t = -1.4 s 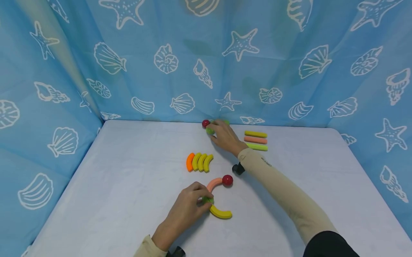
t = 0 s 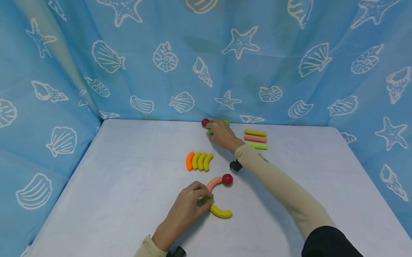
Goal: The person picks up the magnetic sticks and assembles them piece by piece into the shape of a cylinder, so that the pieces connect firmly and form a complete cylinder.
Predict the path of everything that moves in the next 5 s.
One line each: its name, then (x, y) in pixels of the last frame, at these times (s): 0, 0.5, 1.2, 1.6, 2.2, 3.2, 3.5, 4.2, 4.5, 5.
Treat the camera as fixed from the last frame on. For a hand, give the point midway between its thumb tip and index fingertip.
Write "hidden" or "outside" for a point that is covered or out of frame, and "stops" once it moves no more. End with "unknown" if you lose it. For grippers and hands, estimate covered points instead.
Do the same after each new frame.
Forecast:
green magnetic ball: (210, 131) (219, 133) (240, 141) (248, 153) (251, 173) (246, 204) (241, 212) (240, 212) (240, 214) (237, 215)
right hand: (210, 131) (218, 135) (237, 142) (245, 153) (249, 172) (244, 201) (240, 208) (239, 209) stops

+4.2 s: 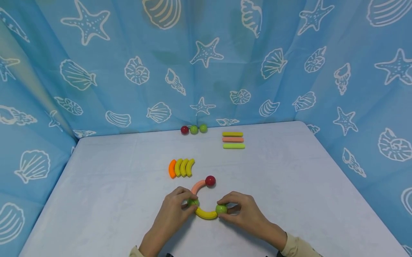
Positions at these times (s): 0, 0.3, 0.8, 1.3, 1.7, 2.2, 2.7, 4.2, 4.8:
green magnetic ball: (221, 209) (221, 210) (219, 212) (218, 212) (218, 212) (220, 206) (222, 197) (214, 188) (205, 188)
green magnetic ball: (194, 203) (193, 203) (192, 204) (191, 204) (191, 204) (192, 208) (199, 215) (216, 219) (230, 203)
red magnetic ball: (210, 181) (210, 181) (210, 181) (210, 181) (209, 182) (203, 181) (197, 185) (192, 199) (203, 215)
pink curved magnetic stick: (198, 186) (198, 186) (198, 186) (198, 186) (196, 187) (192, 189) (191, 195) (200, 217) (220, 218)
yellow curved magnetic stick: (206, 216) (206, 216) (206, 216) (206, 216) (203, 217) (207, 216) (215, 213) (222, 204) (220, 189)
left hand: (201, 201) (201, 200) (200, 201) (199, 201) (199, 201) (200, 205) (204, 213) (198, 195) (207, 212)
right hand: (221, 207) (220, 208) (219, 210) (218, 210) (218, 210) (222, 204) (223, 195) (224, 194) (218, 183)

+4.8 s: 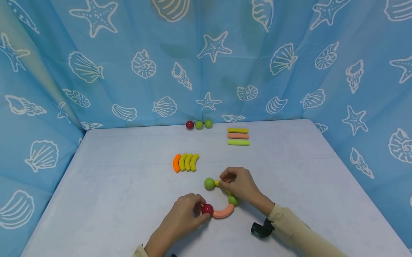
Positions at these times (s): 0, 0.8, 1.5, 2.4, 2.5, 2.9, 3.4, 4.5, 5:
orange curved magnetic stick: (176, 163) (176, 163) (176, 163) (176, 163) (175, 163) (174, 165) (170, 169) (195, 191) (200, 195)
left hand: (211, 208) (205, 198) (176, 164) (180, 158) (180, 158) (179, 161) (176, 162) (200, 184) (205, 188)
right hand: (222, 179) (234, 188) stops

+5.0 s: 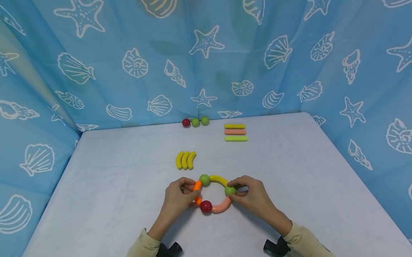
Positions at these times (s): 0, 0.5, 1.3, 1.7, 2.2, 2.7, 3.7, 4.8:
green magnetic ball: (205, 180) (205, 179) (206, 179) (205, 178) (205, 177) (208, 177) (213, 176) (213, 177)
green magnetic ball: (230, 191) (230, 192) (230, 192) (228, 194) (228, 195) (228, 198) (226, 202) (226, 202)
red magnetic ball: (206, 207) (207, 208) (206, 207) (202, 207) (201, 206) (199, 204) (197, 198) (197, 199)
pink curved magnetic stick: (222, 207) (223, 208) (222, 208) (219, 209) (218, 209) (215, 211) (211, 209) (211, 210)
yellow curved magnetic stick: (220, 179) (219, 179) (221, 179) (220, 180) (220, 180) (222, 182) (226, 185) (225, 185)
orange curved magnetic stick: (196, 193) (198, 193) (199, 191) (197, 190) (196, 189) (197, 187) (201, 181) (200, 181)
left hand: (201, 186) (203, 187) (203, 186) (202, 185) (201, 184) (202, 183) (201, 193) (203, 196)
right hand: (231, 188) (230, 189) (231, 189) (230, 191) (229, 192) (229, 195) (232, 192) (238, 138)

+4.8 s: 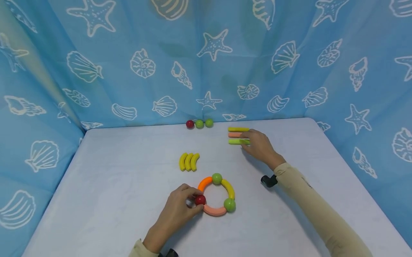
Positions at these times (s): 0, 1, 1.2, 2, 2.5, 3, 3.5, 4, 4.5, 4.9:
light green straight magnetic stick: (239, 142) (239, 142) (239, 142) (235, 145) (227, 153) (220, 159) (217, 165) stops
right hand: (242, 141) (238, 140) (238, 139) (235, 144) (228, 151) (223, 159) (220, 164) stops

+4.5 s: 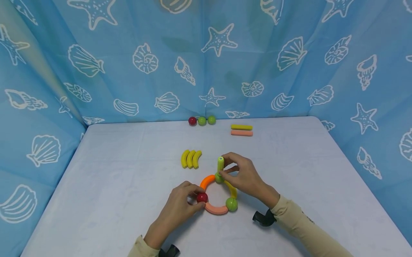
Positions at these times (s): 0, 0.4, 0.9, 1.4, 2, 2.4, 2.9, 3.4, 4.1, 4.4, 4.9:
pink straight magnetic stick: (241, 133) (241, 133) (241, 133) (241, 133) (241, 133) (238, 133) (237, 133) (236, 134) (240, 142) (240, 147) (239, 154)
right hand: (222, 166) (224, 164) (233, 158) (241, 145) (242, 136) (239, 133) (238, 132) (238, 132) (240, 141) (240, 146) (241, 153)

